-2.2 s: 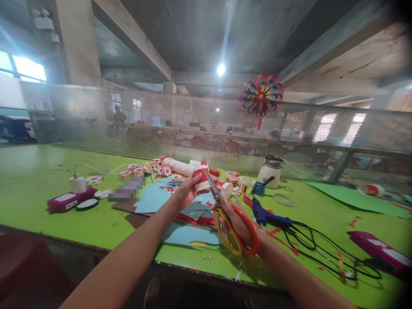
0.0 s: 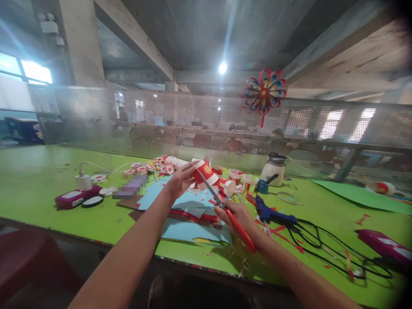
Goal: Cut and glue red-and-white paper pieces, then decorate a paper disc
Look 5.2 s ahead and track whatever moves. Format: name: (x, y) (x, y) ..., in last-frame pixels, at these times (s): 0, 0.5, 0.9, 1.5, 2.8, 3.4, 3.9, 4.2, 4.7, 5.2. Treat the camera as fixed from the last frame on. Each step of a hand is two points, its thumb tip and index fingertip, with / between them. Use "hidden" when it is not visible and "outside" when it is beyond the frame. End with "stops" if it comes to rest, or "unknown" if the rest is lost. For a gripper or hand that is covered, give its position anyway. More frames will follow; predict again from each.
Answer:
red and yellow handled scissors: (229, 214) (228, 210) (231, 206) (233, 203) (227, 203) (230, 204) stops
red and white paper cup: (205, 174) (198, 171) (197, 177) (197, 181) (208, 175) (210, 168) stops
left hand: (196, 168)/(200, 162) (189, 164)/(194, 161) (191, 172)/(196, 168) (194, 182)/(196, 170) (206, 183)/(203, 164) (206, 178)/(204, 162) stops
right hand: (215, 209)/(216, 213) (216, 207)/(222, 219) (221, 204)/(226, 217) (227, 205)/(236, 218) (219, 207)/(225, 192) (219, 203)/(219, 197) (226, 203)/(220, 196) (227, 204)/(220, 200) (223, 205)/(219, 203) (221, 204)/(220, 204)

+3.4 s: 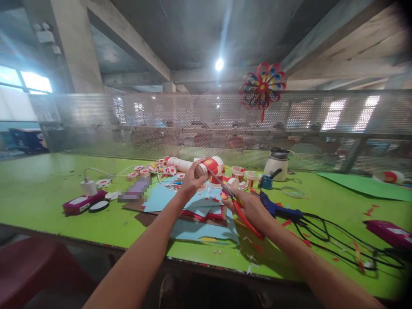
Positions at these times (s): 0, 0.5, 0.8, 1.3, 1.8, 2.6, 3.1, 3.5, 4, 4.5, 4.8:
right hand: (224, 201)/(223, 195) (231, 201)/(224, 194) (232, 202)/(224, 198) (227, 203)/(224, 201) (226, 202)/(225, 202) (226, 202)/(224, 202) (226, 202)/(224, 203) (226, 201)/(224, 203) (226, 201)/(224, 204) (226, 202)/(226, 207) (226, 200)/(228, 208)

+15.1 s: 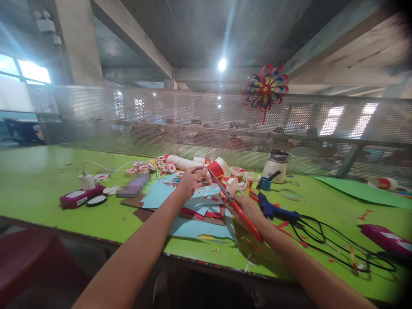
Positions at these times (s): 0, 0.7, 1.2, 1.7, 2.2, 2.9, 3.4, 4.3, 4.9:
red and white paper cup: (218, 169) (219, 168) (219, 167) (218, 167) (218, 167) (219, 168) (219, 168) (224, 188) (224, 188)
left hand: (209, 170)/(207, 169) (209, 169)/(207, 168) (209, 169)/(205, 167) (209, 170)/(205, 168) (211, 171)/(206, 167) (211, 174)/(209, 165) (212, 174)/(209, 165) (204, 168)/(202, 163) (195, 163)/(191, 159)

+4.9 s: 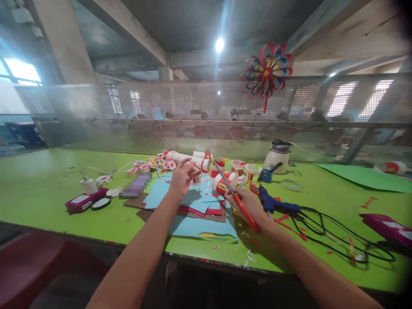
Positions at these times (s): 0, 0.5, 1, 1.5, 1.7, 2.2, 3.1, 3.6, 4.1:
red and yellow handled scissors: (236, 197) (239, 190) (244, 191) (244, 197) (239, 194) (242, 201) (244, 209) stops
small round paper cup base: (196, 170) (204, 163) (209, 168) (214, 167) (212, 169) (213, 172) stops
left hand: (192, 161)/(189, 158) (205, 163)/(203, 158) (211, 164)/(208, 158) (219, 171)/(215, 159) (215, 170)/(214, 162) (212, 171)/(214, 165) (214, 175)/(214, 168) stops
right hand: (227, 194)/(226, 195) (229, 188)/(228, 189) (230, 186)/(234, 189) (234, 195)/(234, 193) (231, 193)/(230, 193) (231, 204)/(233, 196) (234, 208)/(235, 202) stops

